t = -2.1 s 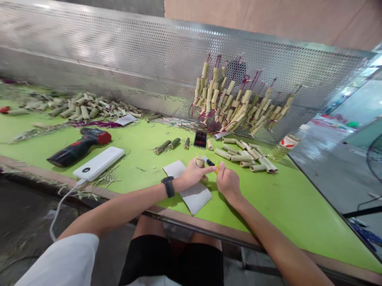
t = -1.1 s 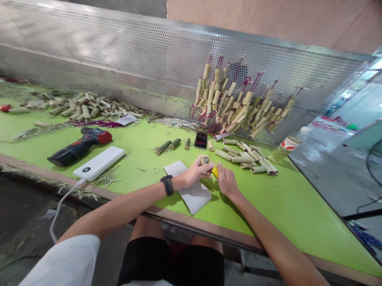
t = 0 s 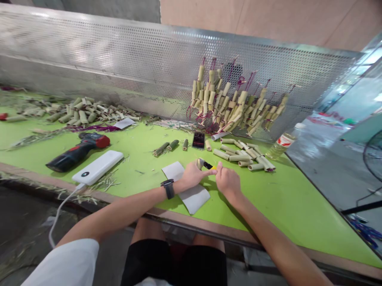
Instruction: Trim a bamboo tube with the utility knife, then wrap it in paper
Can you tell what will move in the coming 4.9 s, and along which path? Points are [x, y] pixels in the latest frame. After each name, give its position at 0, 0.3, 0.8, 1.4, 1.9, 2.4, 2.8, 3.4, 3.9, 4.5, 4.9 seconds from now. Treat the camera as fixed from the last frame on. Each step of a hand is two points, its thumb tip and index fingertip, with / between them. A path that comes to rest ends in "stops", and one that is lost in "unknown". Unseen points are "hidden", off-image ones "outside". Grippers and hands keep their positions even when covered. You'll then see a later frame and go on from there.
short pale bamboo tube: [199, 164] [200, 164] [202, 164] [202, 168] [200, 165] [202, 166] [201, 167] [201, 165] [194, 156] [199, 163] [200, 163]
left hand: [218, 172]/[198, 169] [219, 171]/[199, 168] [216, 165]/[207, 165] [218, 174]/[205, 171] [216, 171]/[201, 170] [216, 173]/[202, 170] [215, 173]/[202, 170] [216, 171]/[201, 170] [209, 159]/[197, 159] [214, 174]/[206, 164] [213, 175]/[204, 166]
right hand: [218, 163]/[217, 180] [219, 162]/[219, 180] [221, 160]/[225, 178] [218, 163]/[224, 180] [217, 164]/[221, 180] [220, 162]/[223, 179] [220, 161]/[223, 178] [221, 161]/[220, 174] [212, 166]/[213, 177] [214, 165]/[217, 181] [214, 165]/[220, 183]

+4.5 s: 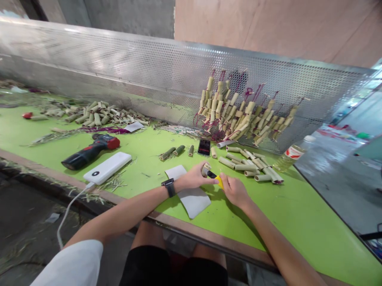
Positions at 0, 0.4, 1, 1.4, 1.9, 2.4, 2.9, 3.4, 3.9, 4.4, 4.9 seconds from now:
yellow and black utility knife: [218, 180] [218, 180] [218, 180] [209, 181] [219, 179] [216, 181] [221, 175] [217, 179] stops
left hand: [219, 183]/[211, 172] [218, 183]/[209, 173] [218, 182]/[207, 172] [214, 166]/[203, 167] [214, 177]/[207, 170] [218, 184]/[207, 173] [214, 171]/[203, 173] [211, 175]/[207, 171] [218, 181]/[206, 173] [219, 182]/[205, 173] [215, 177]/[205, 176]
right hand: [220, 174]/[222, 190] [219, 174]/[225, 192] [217, 176]/[218, 188] [210, 178]/[211, 190] [220, 172]/[220, 189] [216, 175]/[219, 192] [221, 170]/[219, 187] [217, 173]/[219, 189] stops

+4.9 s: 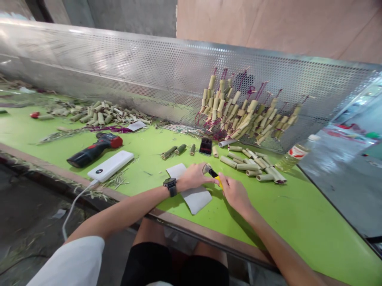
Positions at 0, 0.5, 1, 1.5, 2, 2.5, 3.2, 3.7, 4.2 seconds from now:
left hand: [216, 176]/[206, 175] [216, 174]/[206, 167] [218, 181]/[212, 171] [219, 181]/[208, 172] [220, 179]/[207, 174] [219, 172]/[206, 172] [221, 182]/[208, 173] [218, 175]/[208, 176] [217, 171]/[208, 168]
right hand: [219, 172]/[220, 189] [223, 170]/[223, 186] [221, 171]/[224, 190] [220, 172]/[224, 191] [218, 172]/[224, 191] [222, 169]/[221, 187] [218, 173]/[224, 191] [221, 170]/[222, 188] [227, 168]/[223, 184]

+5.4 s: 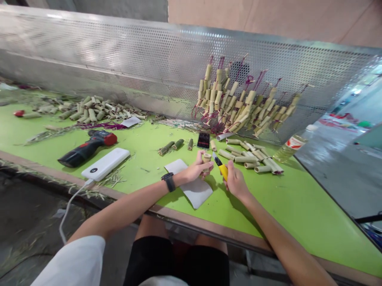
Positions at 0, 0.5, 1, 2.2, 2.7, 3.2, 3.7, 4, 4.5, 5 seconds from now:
yellow and black utility knife: [223, 170] [219, 173] [218, 174] [223, 169] [218, 173] [218, 174] [221, 171] [219, 173] stops
left hand: [216, 163]/[207, 158] [221, 169]/[213, 158] [223, 171]/[211, 167] [223, 169]/[208, 163] [224, 170]/[211, 163] [227, 182]/[214, 166] [224, 171]/[210, 166] [223, 173]/[208, 162] [226, 181]/[211, 167] [227, 179]/[212, 166]
right hand: [229, 160]/[222, 177] [224, 163]/[220, 183] [221, 165]/[221, 185] [227, 161]/[225, 180] [222, 164]/[221, 183] [220, 164]/[219, 185] [226, 162]/[222, 181] [224, 162]/[219, 183] [218, 166]/[218, 183] [222, 166]/[220, 184]

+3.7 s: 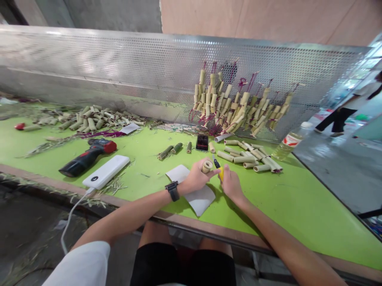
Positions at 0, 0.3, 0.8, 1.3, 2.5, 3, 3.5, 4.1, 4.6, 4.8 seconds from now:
left hand: [223, 172]/[209, 168] [222, 174]/[207, 164] [226, 182]/[211, 169] [226, 180]/[212, 167] [213, 159]/[210, 162] [216, 163]/[212, 165] [222, 171]/[211, 168] [220, 167]/[206, 168] [213, 160]/[211, 167] [209, 156]/[208, 158]
right hand: [225, 163]/[222, 182] [222, 164]/[220, 184] [217, 167]/[218, 184] [221, 167]/[221, 185] [228, 160]/[225, 180] [224, 162]/[224, 181] [220, 164]/[223, 183] [221, 166]/[218, 183] [221, 163]/[220, 181] [226, 161]/[225, 177]

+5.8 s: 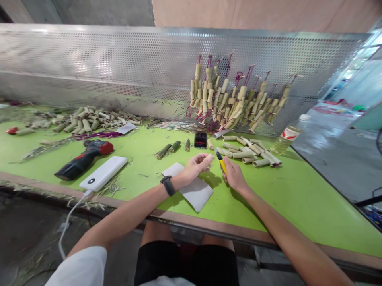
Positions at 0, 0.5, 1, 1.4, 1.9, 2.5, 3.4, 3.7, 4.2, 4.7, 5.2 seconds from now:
short pale bamboo tube: [208, 160] [204, 162] [204, 167] [203, 168] [204, 165] [207, 163] [204, 163] stops
left hand: [213, 159]/[210, 159] [207, 151]/[209, 162] [206, 152]/[205, 175] [211, 158]/[211, 166] [221, 167]/[207, 170] [214, 162]/[209, 166] [216, 165]/[205, 168] [219, 168]/[207, 166] [217, 165]/[204, 167] [221, 172]/[207, 167] [219, 168]/[205, 169]
right hand: [224, 157]/[222, 171] [223, 158]/[223, 176] [218, 162]/[221, 178] [219, 160]/[224, 178] [224, 159]/[223, 179] [224, 157]/[228, 176] [223, 158]/[225, 177] [221, 159]/[225, 178] [224, 158]/[225, 177] [219, 162]/[223, 180] [229, 155]/[229, 174]

